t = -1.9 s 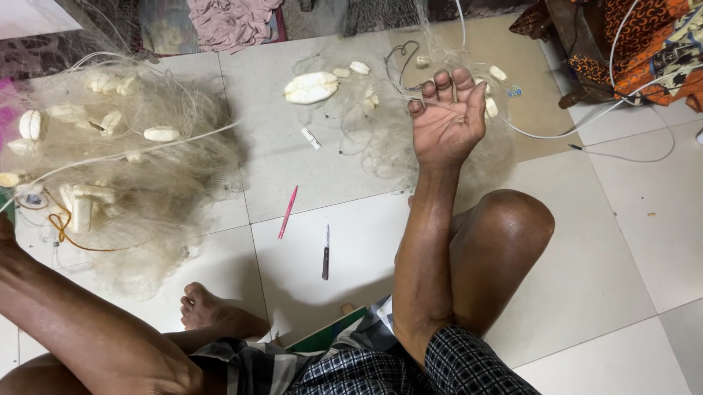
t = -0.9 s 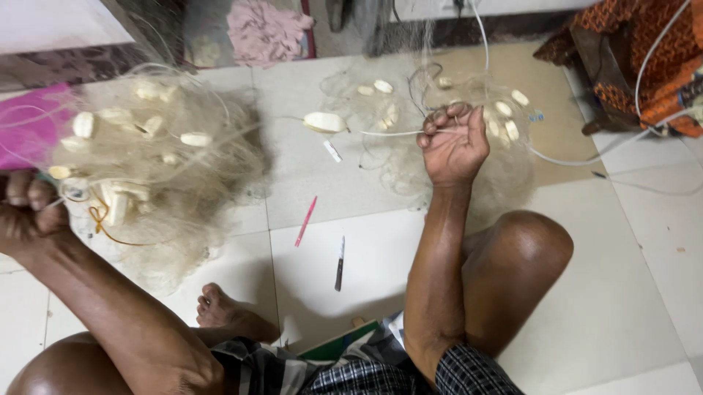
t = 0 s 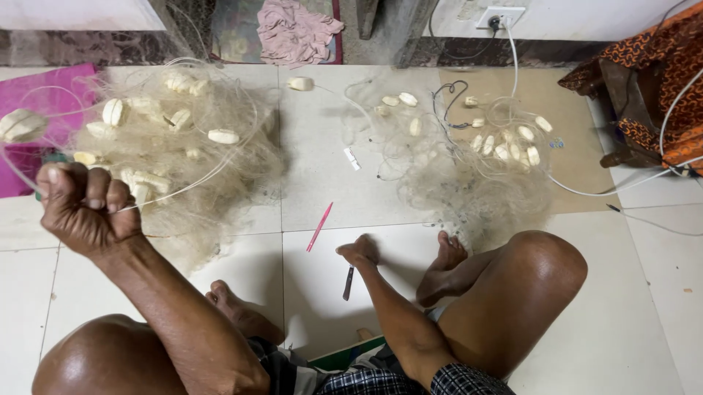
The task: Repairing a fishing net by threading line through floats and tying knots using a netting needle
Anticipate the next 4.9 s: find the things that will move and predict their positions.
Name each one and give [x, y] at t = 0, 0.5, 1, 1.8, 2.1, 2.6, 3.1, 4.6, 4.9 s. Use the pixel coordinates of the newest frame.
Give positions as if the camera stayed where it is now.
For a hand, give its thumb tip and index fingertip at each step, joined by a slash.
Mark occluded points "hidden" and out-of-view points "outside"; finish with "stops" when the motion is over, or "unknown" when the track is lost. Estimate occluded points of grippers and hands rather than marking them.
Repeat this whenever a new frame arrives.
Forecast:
small dark-handled knife: [348, 282] [344, 280] [338, 280] [323, 231] [322, 207] [203, 188] [186, 235] [174, 200] [173, 208]
white oval net float: [21, 125] [40, 128] [76, 143] [61, 154] [51, 156] [76, 151] [114, 144] [102, 134] [96, 140]
nylon fishing net with float line: [143, 204] [166, 206] [178, 180] [184, 213] [180, 219] [212, 213] [256, 193] [292, 170] [285, 158]
left hand: [59, 174]/[59, 181] [99, 171]/[102, 176] [150, 181]/[150, 184] [172, 180]/[173, 178] [171, 182]/[177, 178] [203, 180]/[210, 177] [245, 182]/[252, 181] [263, 170]/[266, 148] [260, 155]/[266, 142]
right hand: [339, 253]/[353, 251] [347, 258]/[357, 252] [338, 255]/[343, 254] [358, 209]/[356, 212] [375, 166]/[367, 171] [301, 122]/[309, 120] [296, 151]/[303, 136] [305, 157]/[314, 152] [305, 162]/[314, 158]

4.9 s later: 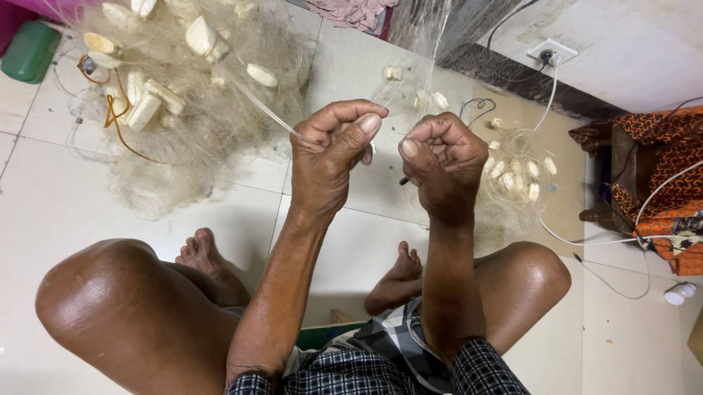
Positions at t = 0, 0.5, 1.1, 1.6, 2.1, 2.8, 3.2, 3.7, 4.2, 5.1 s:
small dark-handled knife: [415, 171] [406, 173] [417, 170] [408, 127] [408, 122] [411, 121] [411, 122] [411, 122] [445, 146] [431, 166]
white oval net float: [203, 38] [207, 39] [195, 45] [201, 38] [204, 40] [204, 41] [201, 41] [197, 31] [199, 37] [236, 46]
nylon fishing net with float line: [390, 132] [386, 136] [388, 114] [397, 107] [403, 108] [406, 112] [407, 113] [406, 111] [409, 116] [404, 122]
left hand: [377, 121]/[380, 109] [370, 120]/[380, 112] [373, 113]/[380, 95] [383, 116]/[390, 93] [387, 118]/[395, 97] [397, 126]/[401, 103] [406, 116]/[409, 98] [408, 115]/[408, 105] [408, 123]/[410, 116] [362, 118]/[401, 99]
right hand: [405, 142]/[411, 140] [395, 144]/[403, 142] [443, 125]/[441, 108] [418, 115]/[393, 127] [414, 110]/[397, 136] [417, 110]/[398, 145] [417, 112]/[399, 146] [415, 114]/[399, 149] [413, 123]/[405, 158] [424, 117]/[420, 109]

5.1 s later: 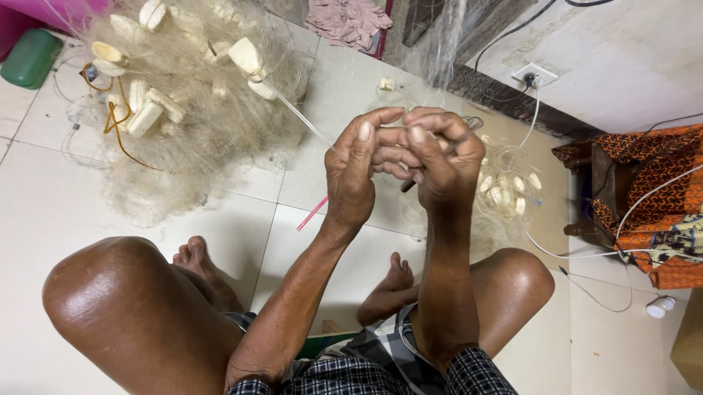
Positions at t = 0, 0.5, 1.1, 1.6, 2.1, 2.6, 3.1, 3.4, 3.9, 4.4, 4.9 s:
small dark-handled knife: [426, 173] [455, 161] [488, 158] [474, 159] [461, 162] [396, 143] [386, 132] [383, 132] [387, 140] [387, 142] [411, 164]
white oval net float: [247, 57] [224, 71] [279, 58] [275, 61] [247, 67] [246, 68] [242, 64] [245, 64] [247, 64] [252, 61] [229, 72]
nylon fishing net with float line: [401, 132] [388, 148] [401, 164] [399, 150] [376, 141] [379, 141] [377, 137] [378, 138] [383, 138] [383, 141] [367, 152]
left hand: [363, 127]/[398, 111] [311, 115]/[335, 100] [357, 121]/[368, 118] [369, 136]/[374, 131] [362, 137]/[367, 131] [368, 140]/[373, 135] [375, 138]/[379, 135] [378, 138]/[382, 137] [381, 140]/[384, 137] [381, 142]/[386, 143] [337, 119]/[350, 114]
right hand: [419, 128]/[416, 120] [447, 127]/[449, 129] [477, 127]/[480, 130] [457, 128]/[460, 132] [498, 125]/[479, 116] [403, 140]/[383, 156] [395, 128]/[380, 156] [390, 128]/[386, 164] [393, 131]/[389, 169] [390, 137]/[389, 174] [410, 132]/[397, 167]

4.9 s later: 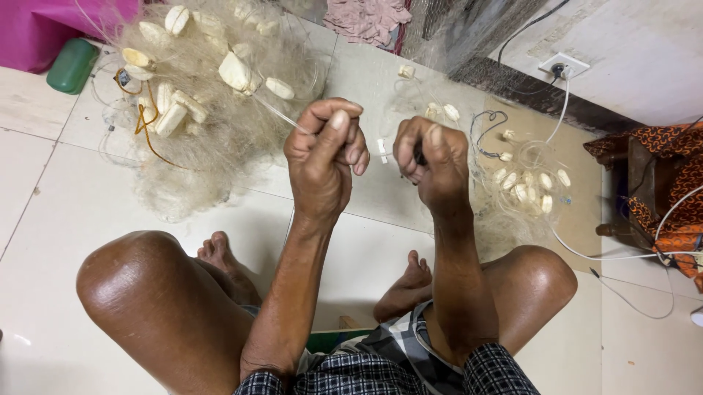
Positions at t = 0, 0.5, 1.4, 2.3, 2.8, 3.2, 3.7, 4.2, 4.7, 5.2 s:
small dark-handled knife: [418, 160] [403, 178] [445, 146] [411, 148] [401, 147] [403, 150] [403, 151] [432, 168] [382, 233] [366, 235]
white oval net float: [237, 72] [258, 62] [281, 45] [252, 53] [254, 55] [260, 54] [263, 52] [243, 57] [205, 54] [213, 59]
nylon fishing net with float line: [373, 148] [374, 139] [397, 140] [388, 141] [393, 140] [395, 145] [397, 149] [372, 149] [312, 125] [305, 121]
left hand: [343, 116]/[357, 111] [344, 114]/[361, 113] [384, 145]/[382, 135] [378, 138]/[380, 133] [391, 141]/[390, 139] [398, 145]/[398, 142] [406, 151]/[405, 146] [360, 122]/[376, 122] [270, 92]/[309, 81] [271, 96]/[310, 78]
right hand: [417, 128]/[405, 163] [388, 123]/[378, 108] [424, 125]/[426, 124] [413, 152]/[393, 163] [409, 141]/[392, 165] [412, 140]/[396, 170] [408, 144]/[397, 178] [474, 130]/[432, 154] [399, 218]/[392, 215] [371, 212]/[377, 210]

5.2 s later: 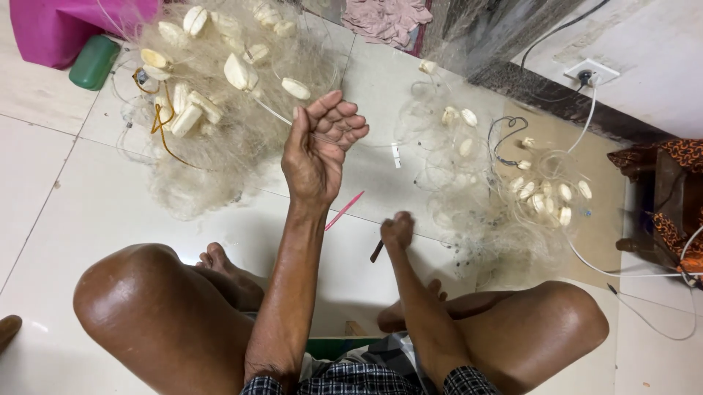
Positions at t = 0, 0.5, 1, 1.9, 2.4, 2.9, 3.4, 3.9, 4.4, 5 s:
pink netting needle: [344, 211] [348, 214] [350, 216] [451, 187] [423, 198] [472, 208] [467, 214] [461, 192] [436, 214] [412, 210]
white oval net float: [239, 72] [235, 76] [218, 75] [241, 75] [284, 85] [328, 97] [312, 103] [304, 99] [303, 105] [310, 106]
nylon fishing net with float line: [330, 137] [316, 152] [304, 157] [333, 154] [380, 165] [408, 178] [391, 180] [374, 168] [385, 160] [391, 156]
left hand: [296, 111]/[337, 93] [285, 122]/[332, 106] [257, 122]/[303, 108] [303, 122]/[354, 110] [355, 134]/[400, 119] [381, 145]/[417, 133] [382, 146]/[391, 153] [369, 149]/[381, 147] [377, 156]/[396, 149] [383, 160]/[401, 144]
right hand: [386, 221]/[392, 219] [344, 215]/[349, 219] [348, 229]/[356, 224] [452, 181]/[440, 183] [419, 186]/[394, 188] [469, 182]/[453, 184] [454, 188]/[442, 189] [450, 182]/[435, 181] [441, 219]/[417, 198] [408, 202]/[400, 191]

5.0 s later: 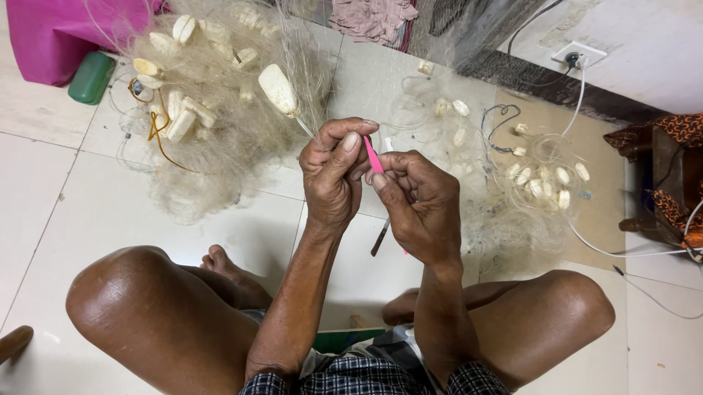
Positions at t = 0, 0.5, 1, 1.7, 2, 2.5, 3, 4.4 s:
pink netting needle: [381, 181] [379, 163] [366, 158] [369, 160] [385, 129] [506, 62] [470, 128] [404, 175]
white oval net float: [278, 90] [283, 86] [277, 77] [275, 78] [285, 80] [287, 77] [276, 71] [278, 74]
nylon fishing net with float line: [360, 134] [367, 135] [358, 131] [359, 137] [374, 140] [377, 140] [366, 136] [368, 138]
left hand: [353, 137]/[370, 122] [370, 139]/[371, 127] [357, 130]/[358, 125] [359, 136]/[360, 139] [370, 145]/[378, 145] [369, 143]/[378, 145] [357, 139]/[368, 141] [360, 136]/[365, 135]
right hand: [376, 174]/[368, 164] [379, 147]/[375, 140] [416, 194]/[429, 146] [357, 115]/[369, 117] [396, 66]/[410, 81] outside [435, 164]/[440, 142] [363, 166]/[368, 165]

